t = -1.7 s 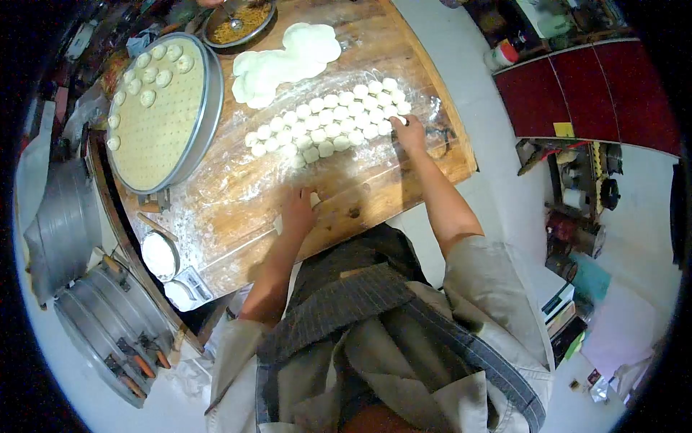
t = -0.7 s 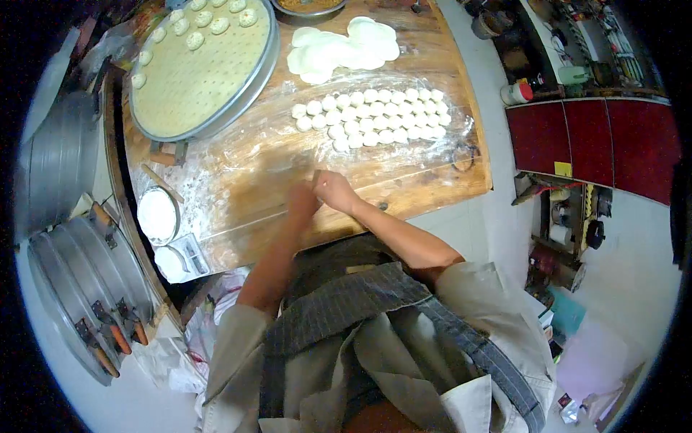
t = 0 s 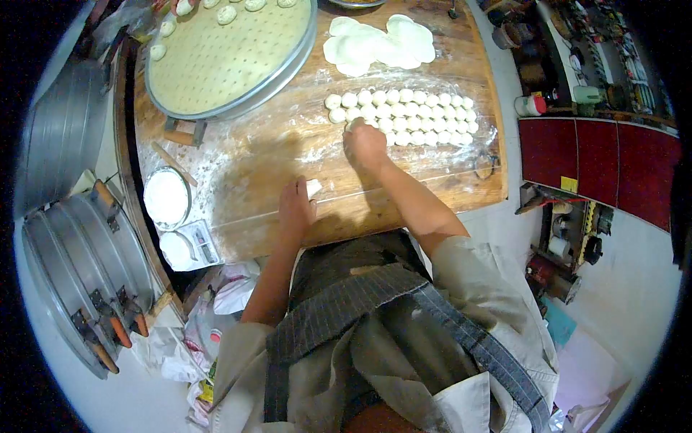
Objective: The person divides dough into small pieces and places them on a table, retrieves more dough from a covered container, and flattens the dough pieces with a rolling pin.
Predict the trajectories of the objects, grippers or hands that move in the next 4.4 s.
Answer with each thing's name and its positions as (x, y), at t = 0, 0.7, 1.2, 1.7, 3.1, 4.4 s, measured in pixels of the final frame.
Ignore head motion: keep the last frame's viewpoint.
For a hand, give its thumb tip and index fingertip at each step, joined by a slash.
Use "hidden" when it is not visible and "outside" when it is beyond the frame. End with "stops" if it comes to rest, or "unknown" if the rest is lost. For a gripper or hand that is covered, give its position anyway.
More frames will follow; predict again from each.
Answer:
hand-held length of dough: (314, 188) (327, 185) (336, 183) (320, 179) (303, 180) hidden
small dough piece: hidden hidden hidden hidden (330, 143) (338, 129)
left hand: (312, 199)/(303, 181) (338, 187)/(337, 173) (334, 178)/(329, 174) (320, 192)/(310, 171) (302, 186)/(297, 175) (341, 177)/(333, 174)
right hand: (347, 133)/(360, 130) (338, 166)/(342, 170) (335, 173)/(335, 177) (352, 148)/(366, 144) (317, 153)/(322, 151) (332, 166)/(336, 170)

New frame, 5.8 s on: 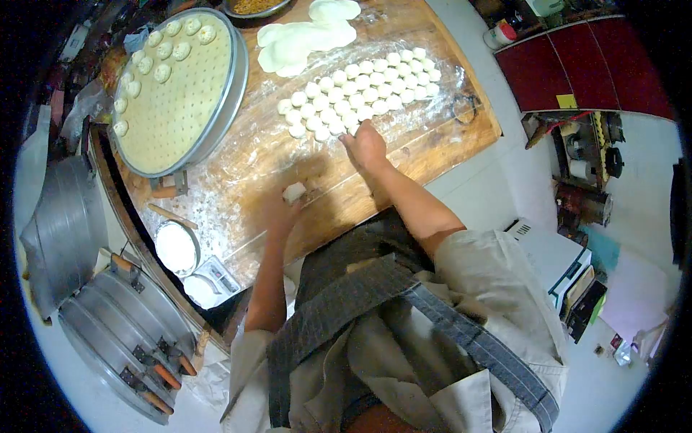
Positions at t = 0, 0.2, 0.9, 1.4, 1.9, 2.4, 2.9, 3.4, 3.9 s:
hand-held length of dough: (294, 193) (316, 181) (311, 176) (308, 173) (322, 181) (351, 170) (356, 176) (349, 182) (342, 188)
small dough piece: hidden hidden hidden (387, 134) (372, 126) stops
small dough piece: hidden hidden hidden hidden hidden hidden hidden (384, 161) (383, 121)
left hand: (299, 201)/(287, 185) (320, 191)/(309, 175) (345, 170)/(336, 168) (320, 175)/(317, 164) (327, 188)/(317, 172) (353, 179)/(345, 163) (351, 173)/(347, 169) (356, 169)/(351, 166) (340, 181)/(338, 179)
right hand: (345, 135)/(365, 129) (340, 154)/(354, 152) (334, 161)/(340, 165) (372, 138)/(374, 140) (371, 128)/(384, 130) (351, 155)/(347, 167) (353, 160)/(349, 169) (372, 166)/(373, 169) (382, 121)/(386, 120)

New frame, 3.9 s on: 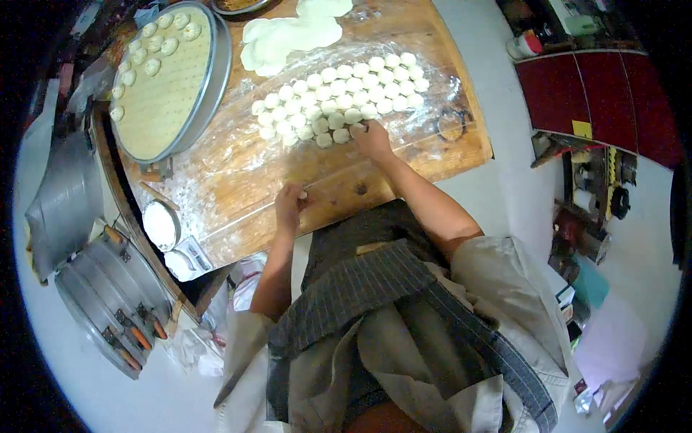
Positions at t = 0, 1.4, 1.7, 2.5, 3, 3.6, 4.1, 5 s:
large domed metal lid: hidden (499, 377) (499, 377) (506, 379) (505, 393) (460, 415) (499, 403) (504, 390)
hand-held length of dough: (303, 195) (450, 246) (490, 326) (539, 331) (535, 377) hidden hidden hidden
left hand: (301, 188)/(300, 185) (452, 245)/(451, 244) (491, 326)/(492, 323) (540, 332)/(540, 332) (537, 376)/(537, 375) (491, 372)/(491, 371) (529, 359)/(529, 360) (411, 256)/(414, 250)
right hand: (354, 130)/(361, 128) (451, 349)/(447, 346) (457, 391)/(456, 388) (510, 387)/(509, 391) (501, 402)/(498, 404) (450, 429)/(445, 431) (494, 405)/(493, 407) (516, 307)/(519, 304)

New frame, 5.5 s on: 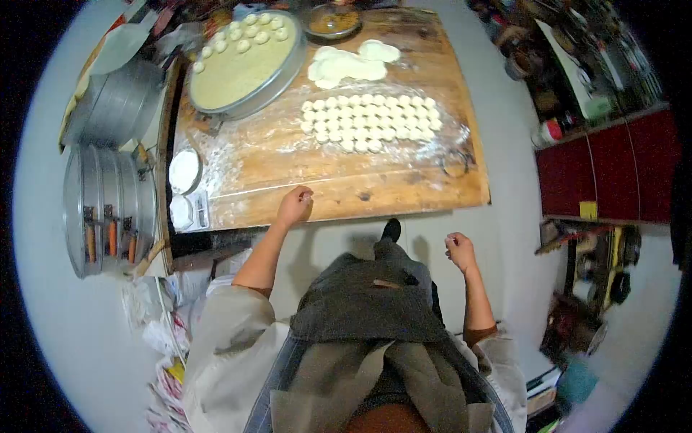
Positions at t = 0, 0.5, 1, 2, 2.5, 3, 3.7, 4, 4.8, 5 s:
left hand: (309, 195)/(310, 191) (249, 268)/(250, 265) (243, 324)/(247, 324) (221, 286)/(223, 289) (226, 280)/(229, 283) (225, 285)/(228, 287) (224, 278)/(227, 280) (223, 274)/(227, 276) stops
right hand: (447, 239)/(447, 238) (278, 167)/(278, 155) (174, 166)/(175, 155) (249, 112)/(261, 108) (361, 106)/(373, 105) (339, 101)/(346, 96) (368, 139)/(371, 137) (316, 117)/(322, 113) (423, 98)/(428, 95) (442, 102)/(448, 104)

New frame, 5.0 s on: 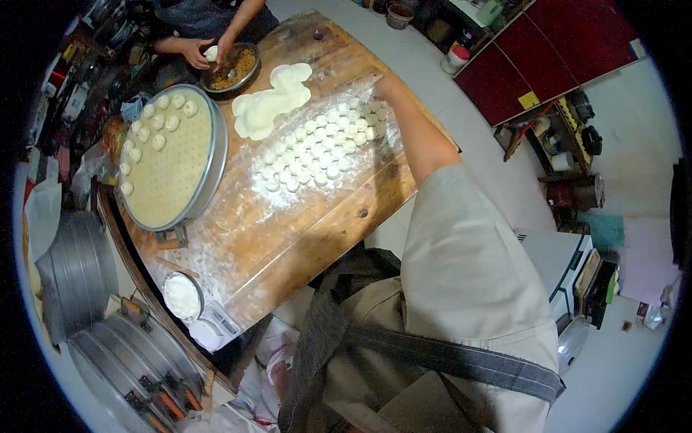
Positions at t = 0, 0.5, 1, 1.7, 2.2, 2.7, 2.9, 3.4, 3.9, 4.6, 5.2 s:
clear plastic sheet: (385, 108) (400, 109) (393, 110) (397, 112) (406, 114) stops
left hand: (281, 357)/(284, 356) (286, 348)/(288, 345) (290, 355)/(291, 353) (289, 348)/(290, 346) (290, 340)/(289, 335) (279, 339)/(278, 335) (281, 354)/(281, 350) (291, 371)/(293, 367) (223, 298)/(223, 290) (236, 228)/(216, 222) (258, 258)/(252, 251)
right hand: (374, 93)/(379, 91) (372, 118)/(374, 113) (382, 86)/(388, 83) (369, 122)/(370, 122) (274, 175)/(272, 173) (219, 234)/(222, 234) (188, 291)/(185, 286) (190, 301)/(193, 298) (216, 219)/(212, 214) (297, 201)/(297, 207) (264, 235)/(264, 234)

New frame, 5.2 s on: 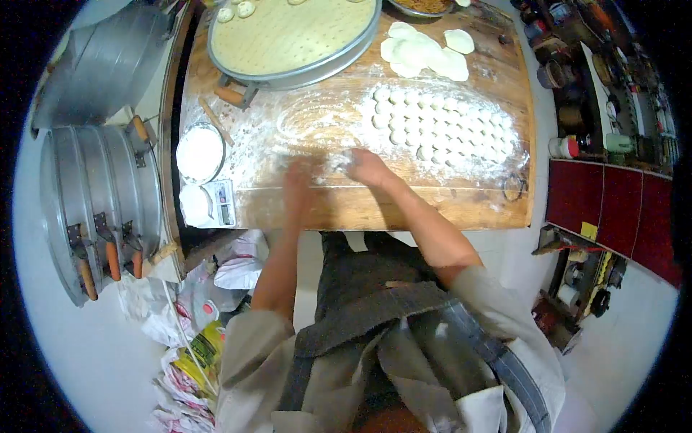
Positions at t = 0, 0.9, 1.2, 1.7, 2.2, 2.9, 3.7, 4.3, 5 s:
wooden rolling pin: (215, 121) (215, 121) (215, 121) (215, 121) (244, 121) (286, 124) hidden hidden hidden
small dough piece: hidden hidden hidden hidden hidden hidden (376, 112) (371, 142) (365, 172)
left hand: (311, 173)/(309, 162) (301, 113)/(320, 108) (291, 141)/(289, 134) (223, 135)/(222, 129) (224, 110)/(223, 106) (283, 137)/(286, 126) (384, 132)/(388, 114) (364, 152)/(355, 131) (366, 173)/(364, 164)
right hand: (346, 161)/(343, 159) (341, 138)/(343, 149) (304, 126)/(308, 117) (315, 172)/(315, 174) (339, 183)/(343, 192) (284, 173)/(287, 153) (407, 189)/(406, 183) (383, 189)/(383, 179) (376, 164)/(380, 165)

